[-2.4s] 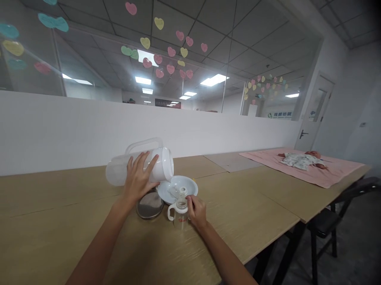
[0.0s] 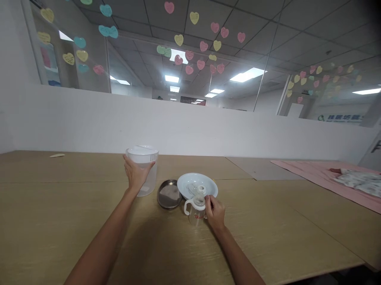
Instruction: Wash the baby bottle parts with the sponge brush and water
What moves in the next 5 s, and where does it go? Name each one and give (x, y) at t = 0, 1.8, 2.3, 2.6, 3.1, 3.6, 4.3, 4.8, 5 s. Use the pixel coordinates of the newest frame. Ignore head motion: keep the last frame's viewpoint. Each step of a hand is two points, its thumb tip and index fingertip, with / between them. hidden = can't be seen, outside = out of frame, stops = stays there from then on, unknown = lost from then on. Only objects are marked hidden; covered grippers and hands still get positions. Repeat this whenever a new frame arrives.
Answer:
right hand: (207, 198)/(206, 207) (206, 200)/(204, 207) (207, 199)/(203, 206) (207, 198)/(204, 206) (216, 194)/(210, 194) (213, 201)/(213, 199) (217, 204)/(217, 194) stops

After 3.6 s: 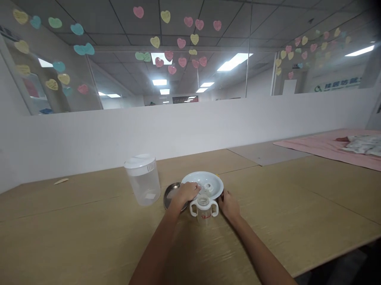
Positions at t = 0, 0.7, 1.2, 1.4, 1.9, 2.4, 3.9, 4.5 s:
yellow sponge brush with green handle: (220, 177) (223, 180) (220, 178) (219, 176) (219, 176) (226, 176) (203, 179) (206, 179)
bottle straw with disc and white weight: hidden hidden hidden hidden (198, 184) (188, 173) (188, 162) (185, 163)
left hand: (201, 188)/(199, 192) (198, 188)/(201, 188) (203, 194)/(209, 188) (203, 196)/(209, 190) (198, 180)/(198, 174) (184, 165)/(184, 166) (187, 159)/(186, 160) (184, 157)/(181, 156)
right hand: (221, 196)/(220, 195) (225, 199)/(223, 189) (225, 199)/(223, 191) (225, 200)/(223, 191) (225, 199)/(222, 191) (232, 193)/(231, 186) (221, 191)/(221, 198) (224, 193)/(223, 200)

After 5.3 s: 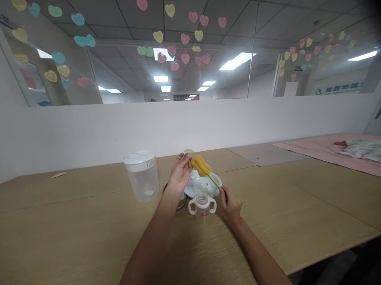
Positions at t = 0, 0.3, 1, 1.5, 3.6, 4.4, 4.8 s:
yellow sponge brush with green handle: (205, 170) (202, 172) (195, 182) (199, 178) (200, 175) (204, 183) (200, 183)
bottle straw with disc and white weight: (189, 157) (184, 156) (175, 158) (171, 163) hidden hidden (167, 199)
clear bottle cap: hidden hidden hidden hidden (191, 178) (194, 179) (183, 174)
left hand: (189, 156)/(184, 155) (183, 155)/(179, 154) (172, 153)/(168, 152) (174, 157)/(170, 155) (196, 179)/(193, 173) (205, 188)/(201, 176) (187, 179)/(190, 169)
right hand: (220, 191)/(218, 190) (220, 191)/(218, 191) (214, 194)/(216, 198) (217, 192)/(219, 197) (219, 191)/(219, 194) (222, 192)/(221, 200) (220, 190)/(219, 197)

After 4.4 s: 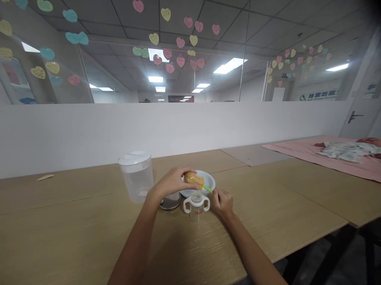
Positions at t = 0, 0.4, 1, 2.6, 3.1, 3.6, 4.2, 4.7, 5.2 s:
yellow sponge brush with green handle: (198, 183) (195, 182) (195, 180) (194, 180) (194, 181) (194, 180) (194, 180) (194, 180) (208, 171)
clear bottle cap: (189, 178) (179, 174) (169, 190) hidden hidden (171, 187) stops
left hand: (199, 186)/(196, 176) (182, 179)/(185, 170) (171, 198)/(168, 189) unknown
right hand: (215, 191)/(214, 198) (213, 189)/(213, 196) (214, 187)/(213, 194) (214, 187)/(213, 195) (214, 188)/(213, 195) (214, 188)/(213, 195) (214, 187)/(213, 195) (214, 187)/(213, 195) (225, 182)/(219, 190)

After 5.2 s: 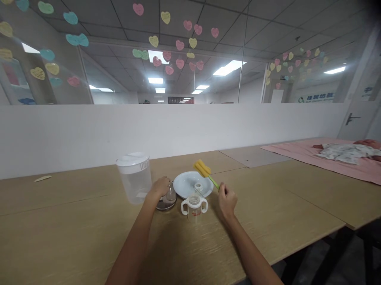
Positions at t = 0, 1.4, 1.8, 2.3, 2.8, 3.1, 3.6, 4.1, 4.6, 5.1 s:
yellow sponge brush with green handle: (206, 173) (204, 173) (200, 177) (199, 178) (201, 174) (203, 171) (203, 171) (204, 174) (204, 178) (205, 184)
clear silicone nipple: (200, 192) (189, 171) (191, 170) (172, 172) hidden hidden hidden hidden hidden hidden
left hand: (170, 186)/(173, 183) (188, 168)/(183, 157) (188, 169)/(191, 157) (169, 171)/(174, 160) (172, 196)/(175, 186) (177, 191)/(176, 182) (193, 198)/(193, 201) (175, 187)/(177, 188) (178, 187)/(180, 179) (183, 188)/(185, 185)
right hand: (222, 184)/(217, 191) (221, 184)/(216, 193) (218, 185)/(215, 194) (219, 185)/(215, 193) (220, 185)/(215, 191) (220, 188)/(216, 186) (218, 185)/(216, 182) stops

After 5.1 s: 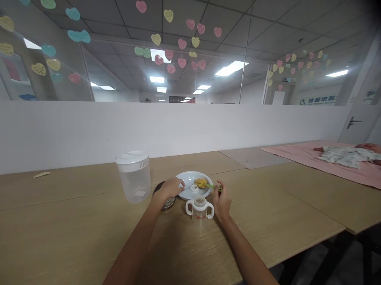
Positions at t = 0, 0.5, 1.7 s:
white bottle collar ring: (194, 188) (194, 188) (185, 185)
left hand: (182, 188)/(184, 185) (184, 190)/(181, 194) (185, 193)/(187, 183)
right hand: (218, 186)/(217, 183) (218, 186)/(215, 184) (227, 187)/(229, 187)

